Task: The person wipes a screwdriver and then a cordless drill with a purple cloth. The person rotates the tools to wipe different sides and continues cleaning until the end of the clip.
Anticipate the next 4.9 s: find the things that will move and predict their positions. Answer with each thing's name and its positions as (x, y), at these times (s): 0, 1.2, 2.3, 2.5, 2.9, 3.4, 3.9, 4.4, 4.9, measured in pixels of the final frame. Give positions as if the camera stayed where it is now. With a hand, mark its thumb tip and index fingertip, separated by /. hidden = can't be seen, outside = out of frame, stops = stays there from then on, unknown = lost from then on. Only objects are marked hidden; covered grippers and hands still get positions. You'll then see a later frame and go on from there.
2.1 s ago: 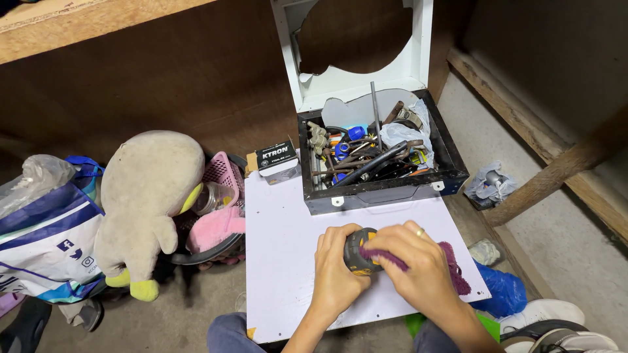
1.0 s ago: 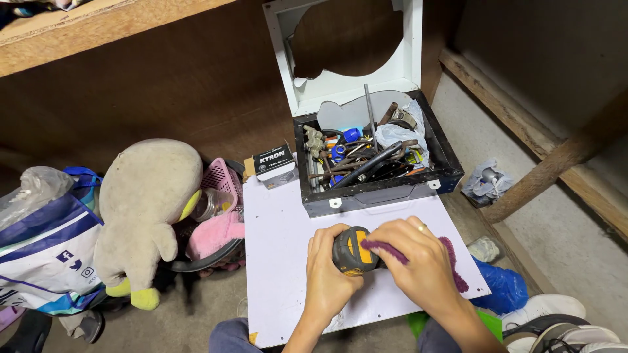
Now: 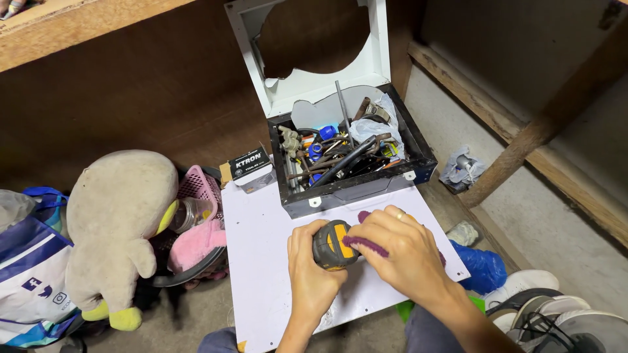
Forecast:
yellow and black cordless drill: (335, 245) (337, 252) (343, 257) (338, 257) (342, 243) (346, 215) (336, 237) (324, 246) (320, 249)
purple cloth: (375, 245) (372, 253) (409, 285) (383, 260) (386, 267) (378, 264) (383, 222) (376, 240) (376, 244)
left hand: (340, 262)/(328, 229) (340, 269)/(331, 233) (347, 279)/(337, 240) (344, 277)/(334, 238) (354, 270)/(335, 224) (298, 249)/(333, 239) (296, 225)/(328, 220) (295, 230)/(318, 221) (307, 234)/(323, 227)
right hand: (358, 251)/(355, 240) (358, 255)/(357, 246) (363, 244)/(371, 242) (363, 253)/(372, 250) (348, 267)/(346, 224) (367, 226)/(368, 191) (354, 280)/(357, 238) (338, 276)/(333, 251) (337, 268)/(335, 253)

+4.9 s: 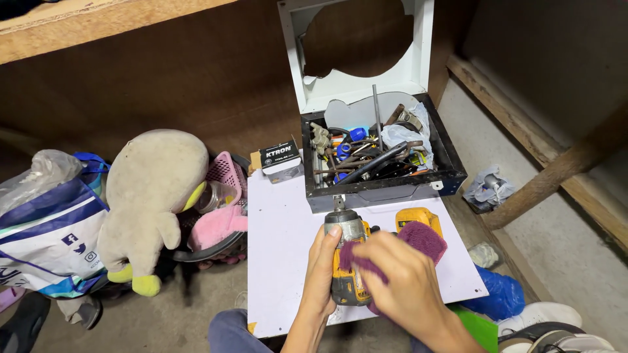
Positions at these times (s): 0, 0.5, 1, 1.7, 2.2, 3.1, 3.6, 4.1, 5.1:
yellow and black cordless drill: (347, 245) (359, 270) (360, 274) (367, 280) (374, 286) (365, 265) (365, 248) (370, 246) (381, 263)
purple cloth: (407, 247) (398, 284) (395, 280) (408, 292) (403, 297) (389, 283) (396, 255) (410, 254) (420, 275)
left hand: (337, 229)/(352, 224) (345, 238)/(359, 233) (357, 246)/(364, 234) (371, 251)/(376, 245) (381, 267)/(380, 252) (384, 277)/(361, 235) (387, 258)/(363, 217) (393, 260)/(366, 216) (402, 286)/(378, 233)
right hand: (364, 266)/(365, 250) (373, 247)/(370, 231) (379, 233)/(382, 225) (372, 223)/(371, 225) (400, 243)/(400, 230) (377, 228)/(373, 228) (381, 226)/(372, 209) (390, 221)/(386, 205) (401, 250)/(387, 223)

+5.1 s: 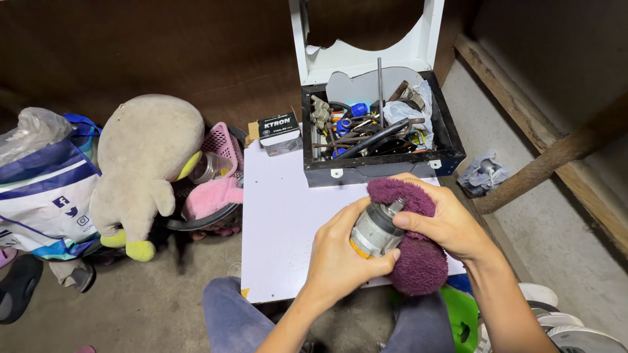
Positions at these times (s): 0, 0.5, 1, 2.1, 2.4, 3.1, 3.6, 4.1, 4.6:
yellow and black cordless drill: (376, 232) (377, 238) (365, 239) (366, 242) (368, 245) (362, 251) (370, 253) (361, 251) (365, 248)
purple cloth: (415, 245) (417, 233) (409, 244) (403, 252) (409, 257) (408, 262) (419, 266) (409, 269) (408, 261)
left hand: (396, 255)/(374, 203) (394, 261)/(376, 205) (389, 265)/(371, 209) (389, 263)/(365, 213) (389, 269)/(367, 215) (382, 276)/(368, 220) (388, 277)/(375, 222) (380, 261)/(366, 213) (386, 268)/(370, 217)
right hand: (398, 220)/(384, 194) (404, 244)/(399, 203) (383, 251)/(399, 217) (402, 253)/(408, 232) (404, 239)/(407, 226) (400, 230)/(391, 218) (400, 226)/(391, 212) (397, 230)/(397, 217) (400, 238)/(402, 225)

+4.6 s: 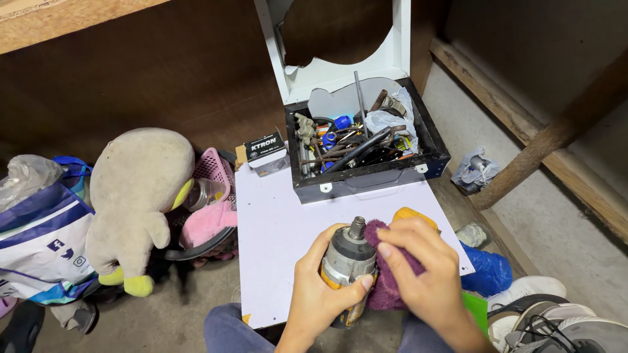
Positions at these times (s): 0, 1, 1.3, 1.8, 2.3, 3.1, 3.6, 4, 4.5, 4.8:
yellow and black cordless drill: (348, 263) (339, 256) (344, 244) (364, 244) (367, 253) (349, 244) (329, 223) stops
purple cloth: (390, 272) (367, 255) (372, 256) (390, 263) (400, 242) (379, 251) (391, 246) (398, 245) (372, 252) (394, 249)
left hand: (369, 281)/(351, 231) (360, 268)/(340, 229) (360, 259)/(338, 224) (384, 261)/(359, 218) (345, 234)/(375, 240) (330, 231)/(354, 229) (333, 226)/(335, 220) (339, 225)/(340, 219) (327, 224)/(335, 228) (330, 227)/(332, 216)
right hand: (380, 249)/(381, 236) (354, 242)/(345, 226) (361, 228)/(360, 217) (377, 221)/(381, 204) (386, 217)/(394, 200) (370, 248)/(376, 237) (380, 238)/(387, 226) (384, 239)/(391, 230) (357, 249)/(362, 237) (381, 229)/(388, 218)

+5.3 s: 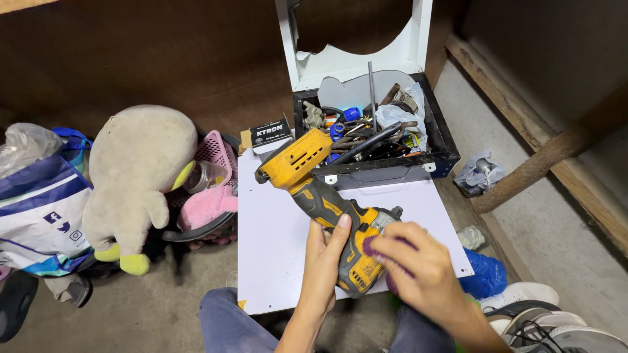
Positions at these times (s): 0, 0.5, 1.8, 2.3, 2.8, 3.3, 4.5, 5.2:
yellow and black cordless drill: (341, 214) (338, 214) (351, 221) (346, 221) (352, 230) (345, 223) (346, 224) (351, 224)
purple cloth: (388, 257) (397, 266) (421, 251) (393, 235) (408, 249) (404, 238) (410, 268) (409, 263)
left hand: (345, 218)/(347, 209) (345, 217)/(342, 204) (358, 231)/(355, 217) (353, 231)/(356, 224) (357, 236)/(361, 229) (348, 233)/(355, 227) (356, 229)/(354, 217) (363, 232)/(360, 222)
right hand: (380, 255)/(378, 240) (382, 247)/(380, 235) (395, 224)/(394, 208) (395, 239)/(386, 226) (402, 245)/(388, 235) (414, 254)/(397, 245) (402, 246)/(386, 225) (396, 254)/(379, 246)

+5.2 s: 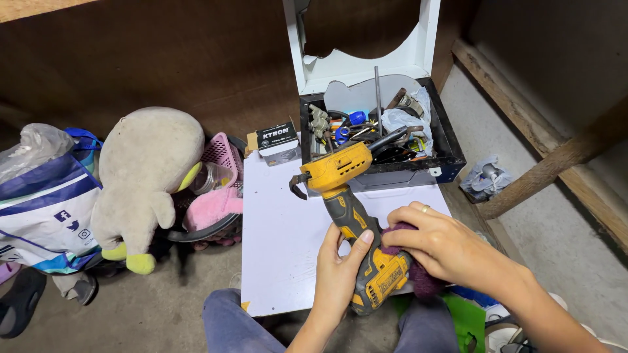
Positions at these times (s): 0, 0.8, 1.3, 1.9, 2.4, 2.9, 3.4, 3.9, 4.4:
yellow and black cordless drill: (356, 226) (352, 219) (347, 220) (345, 225) (341, 220) (348, 231) (353, 234) (352, 233) (337, 223)
purple cloth: (414, 265) (424, 251) (401, 270) (401, 259) (377, 277) (410, 277) (421, 274) (430, 261) (431, 236)
left hand: (368, 233)/(365, 224) (368, 231)/(364, 220) (361, 230)/(354, 219) (357, 231)/(354, 224) (350, 228)/(350, 221) (362, 241)/(363, 229) (362, 242)/(368, 235) (353, 239)/(362, 234) (329, 221)/(341, 216)
right hand: (401, 255)/(384, 247) (401, 256)/(385, 245) (387, 259)/(375, 247) (395, 245)/(384, 238) (385, 276)/(376, 260) (380, 237)/(377, 225) (390, 242)/(390, 231) (397, 215)/(397, 202) (464, 193)/(437, 187)

